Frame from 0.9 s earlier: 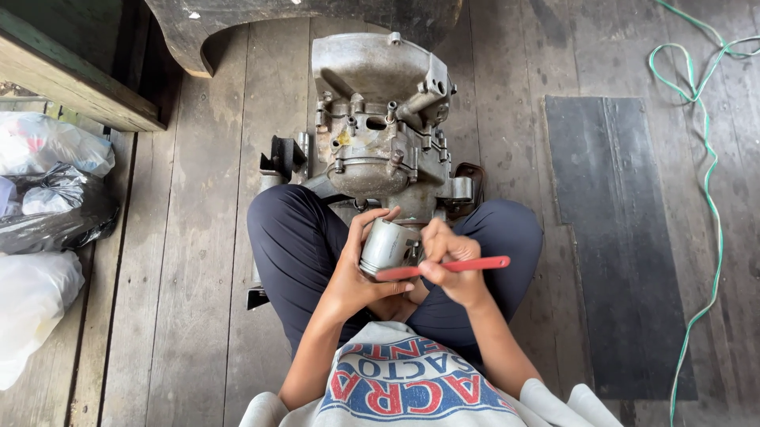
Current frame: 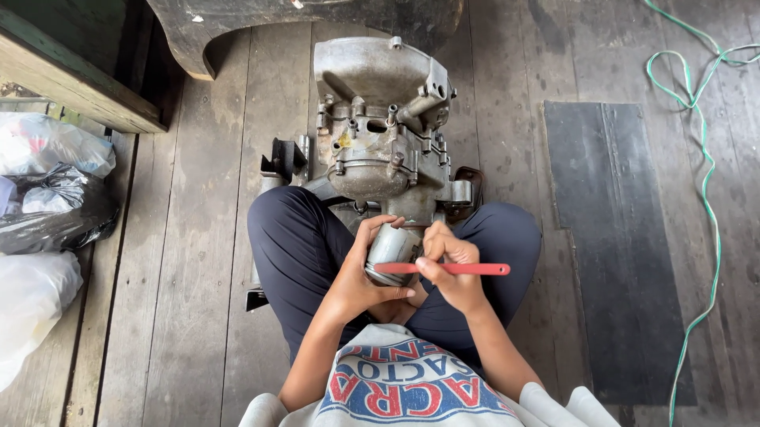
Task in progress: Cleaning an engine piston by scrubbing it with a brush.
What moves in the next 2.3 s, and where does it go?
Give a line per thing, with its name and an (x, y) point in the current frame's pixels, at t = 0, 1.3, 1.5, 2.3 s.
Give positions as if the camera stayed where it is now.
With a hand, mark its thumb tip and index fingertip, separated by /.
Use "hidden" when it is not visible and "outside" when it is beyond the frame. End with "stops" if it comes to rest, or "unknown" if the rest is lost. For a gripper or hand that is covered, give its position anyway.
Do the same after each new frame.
red toothbrush: (442, 269) (443, 276) (465, 251) (455, 262)
right hand: (414, 259)/(436, 273) (414, 266)/(436, 281) (444, 235)/(456, 258) (429, 249)/(442, 265)

